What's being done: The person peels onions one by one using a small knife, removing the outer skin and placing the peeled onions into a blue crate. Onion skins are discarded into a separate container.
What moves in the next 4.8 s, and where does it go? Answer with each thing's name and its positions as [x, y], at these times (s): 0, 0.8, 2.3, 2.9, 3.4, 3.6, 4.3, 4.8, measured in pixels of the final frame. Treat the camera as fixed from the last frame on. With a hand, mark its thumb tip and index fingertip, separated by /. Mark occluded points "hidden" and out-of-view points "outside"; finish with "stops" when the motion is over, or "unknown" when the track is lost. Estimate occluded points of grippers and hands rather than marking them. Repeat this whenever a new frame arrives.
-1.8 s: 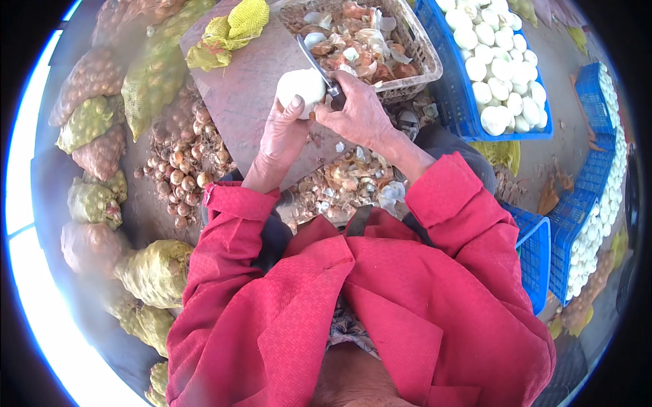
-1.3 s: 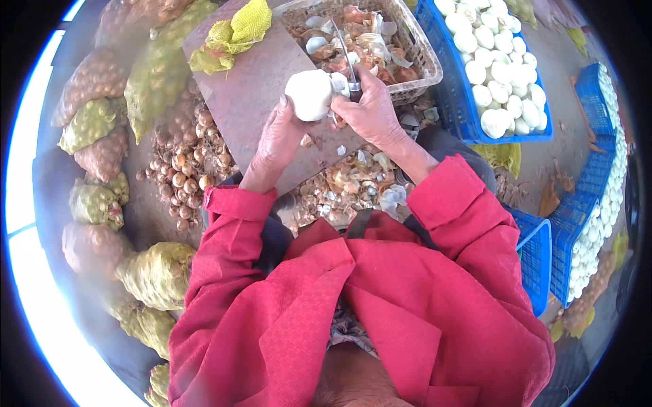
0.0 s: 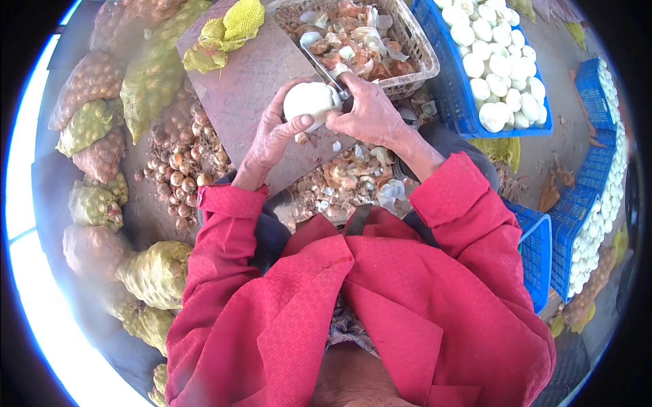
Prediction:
small curved knife: [332, 80] [380, 58] [351, 78] [350, 79] [443, 71] [499, 113] [532, 63] outside
large white onion: [309, 105] [295, 109] [300, 109] [316, 103] [405, 74] [494, 74] [527, 46] outside
left hand: [311, 119]/[307, 82] [257, 90]/[311, 89] [268, 107]/[314, 89] [302, 102]/[309, 83] [371, 30]/[382, 36] [359, 49]/[368, 51] [362, 128]/[365, 131] [354, 118]/[355, 119]
right hand: [334, 113]/[339, 90] [360, 79]/[369, 66] [345, 82]/[338, 71] [342, 84]/[333, 106] [453, 73]/[414, 73] [515, 88]/[482, 80] [536, 48]/[527, 49] outside

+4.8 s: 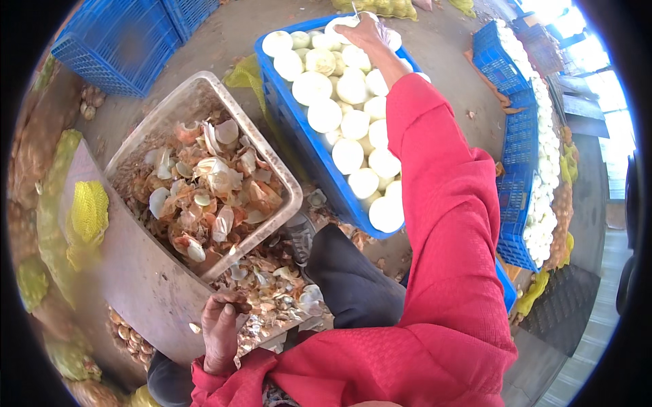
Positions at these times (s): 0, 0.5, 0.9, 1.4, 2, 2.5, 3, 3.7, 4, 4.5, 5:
small curved knife: [360, 20] [379, 61] [395, 264] [382, 307] [210, 278] [212, 273] [211, 269] [211, 272] [206, 298] [166, 381] [179, 307]
large white onion: [365, 21] [351, 24] hidden hidden hidden hidden hidden hidden hidden hidden hidden
small oval onion: hidden hidden hidden hidden [106, 290] [106, 290] [106, 290] [110, 284] [114, 350] hidden outside
left hand: [230, 307]/[233, 301] [204, 339]/[209, 336] [183, 402]/[172, 385] [163, 356]/[167, 349] [129, 262]/[130, 257] [145, 265]/[136, 258] [149, 265]/[142, 258] [142, 263]/[132, 259] [130, 319]/[133, 312] [151, 387]/[122, 349] [176, 331]/[143, 307]
right hand: [337, 26]/[361, 18] [368, 72]/[378, 80] [401, 282]/[398, 274] [344, 297]/[351, 289] [215, 292]/[216, 280] [219, 288]/[219, 280] [218, 283]/[219, 277] [218, 289]/[217, 280] [213, 312]/[202, 292] [190, 395]/[165, 377] [202, 323]/[198, 306]

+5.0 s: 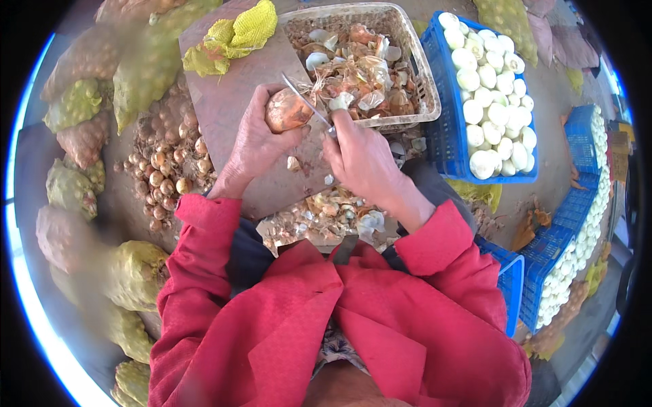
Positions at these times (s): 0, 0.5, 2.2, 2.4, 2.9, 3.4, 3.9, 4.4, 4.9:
small curved knife: [320, 116] [331, 86] [352, 96] [338, 96] [329, 119] [341, 109] [337, 96] [346, 95] [368, 93]
small oval onion: [289, 110] [330, 126] [312, 120] [304, 119] [312, 108] [279, 108] [326, 138] [336, 145] [346, 137]
left hand: [306, 129]/[288, 94] [320, 133]/[307, 75] [317, 108]/[308, 85] [300, 95]/[306, 82] [288, 87]/[300, 76] [271, 86]/[288, 80] [299, 104]/[318, 97] [313, 113]/[320, 100] [312, 106]/[329, 99]
right hand: [330, 141]/[338, 125] [336, 85]/[315, 109] [346, 108]/[356, 102] [337, 113]/[346, 118] [324, 134]/[333, 130] [331, 139]/[340, 130] [328, 129]/[347, 123] [337, 127]/[348, 118] [349, 116]/[348, 112]

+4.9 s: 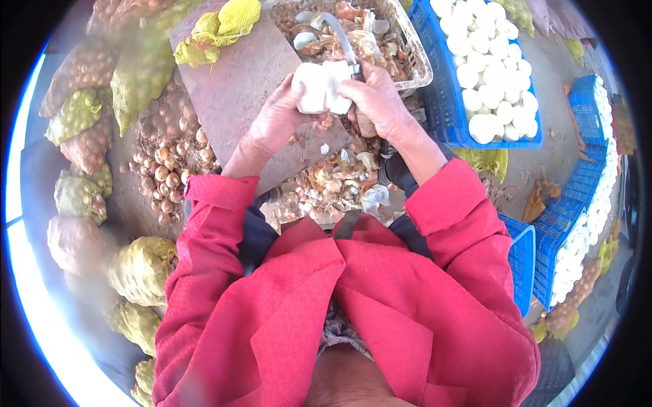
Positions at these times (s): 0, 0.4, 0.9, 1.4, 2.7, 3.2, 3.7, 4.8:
small curved knife: [351, 61] [362, 51] [329, 72] [328, 69] [317, 75] [334, 74] [344, 61] [321, 77]
small oval onion: [311, 88] [300, 83] [304, 83] [309, 85] [296, 91] [302, 85] [310, 87] [308, 86]
left hand: [297, 78]/[316, 72] [285, 75]/[310, 65] [300, 86]/[303, 66] [304, 88]/[308, 66] [298, 84]/[304, 77] [303, 86]/[298, 74] [326, 101]/[307, 71] [288, 79]/[304, 73]
right hand: [335, 84]/[334, 81] [347, 77]/[360, 71] [315, 104]/[333, 72] [314, 103]/[333, 79] [317, 94]/[323, 79] [328, 88]/[335, 72] [339, 85]/[341, 76] [301, 108]/[324, 80]

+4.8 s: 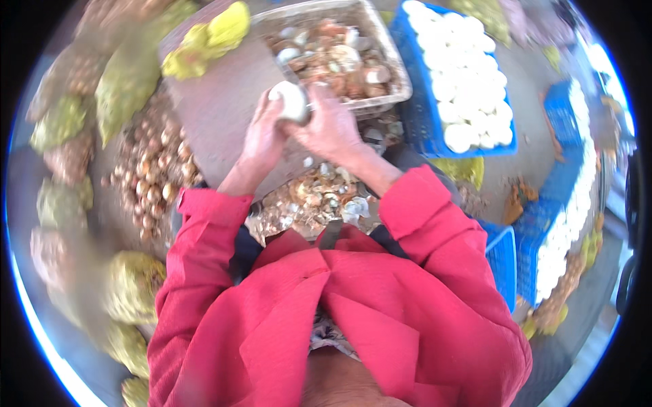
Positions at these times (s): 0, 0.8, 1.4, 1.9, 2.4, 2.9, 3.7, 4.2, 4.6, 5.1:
small curved knife: [303, 94] [500, 109] [489, 58] [461, 44] [462, 37] [460, 56] [449, 176] [406, 100] [335, 104] [345, 100]
small oval onion: [289, 103] [494, 96] [484, 44] [454, 41] [453, 37] [449, 52] hidden hidden hidden hidden
round golden onion: hidden hidden hidden hidden hidden hidden hidden [192, 131] [210, 121] [177, 142]
left hand: [271, 95]/[286, 90] [318, 201]/[320, 204] [321, 184]/[322, 190] [314, 183]/[318, 189] [299, 187]/[303, 189] [298, 190]/[300, 191] [195, 257]/[198, 243] [177, 198]/[174, 185] [226, 122]/[216, 119] [185, 144]/[185, 138]
right hand: [283, 124]/[305, 96] [488, 96]/[488, 101] [476, 44]/[480, 57] [450, 44]/[459, 44] [450, 40]/[459, 42] [449, 55]/[459, 48] [450, 193]/[442, 185] [396, 120]/[399, 108] [325, 120]/[338, 112] [335, 116]/[342, 102]

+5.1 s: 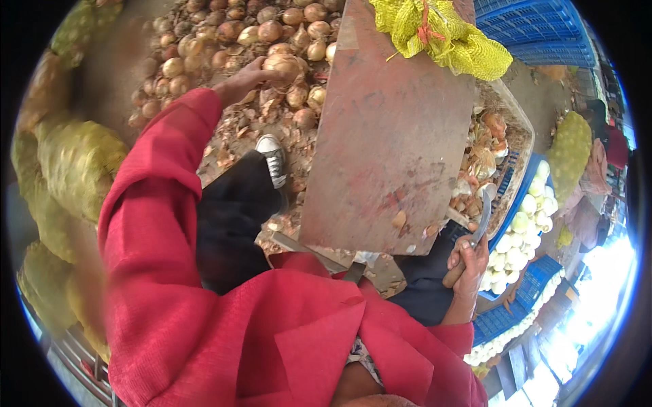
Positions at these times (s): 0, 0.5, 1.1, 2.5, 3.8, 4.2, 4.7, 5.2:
small curved knife: [478, 234] [475, 256] [404, 213] [504, 226] [467, 204] [416, 209] [412, 189] [435, 181]
round golden onion: [282, 70] [402, 248] [418, 210] [512, 279] [436, 231] [428, 214] [430, 219] [466, 253]
left hand: [282, 74]/[279, 61] [382, 215]/[386, 147] [384, 196]/[397, 148] [471, 260]/[496, 180] [399, 208]/[434, 180] [394, 203]/[406, 158] [400, 205]/[411, 167] [435, 232]/[445, 175]
right hand: [464, 241]/[471, 225] [460, 278]/[459, 252] [396, 228]/[402, 226] [503, 239]/[477, 221] [456, 215]/[457, 211] [408, 225]/[413, 222] [405, 207]/[408, 201] [427, 200]/[438, 186]

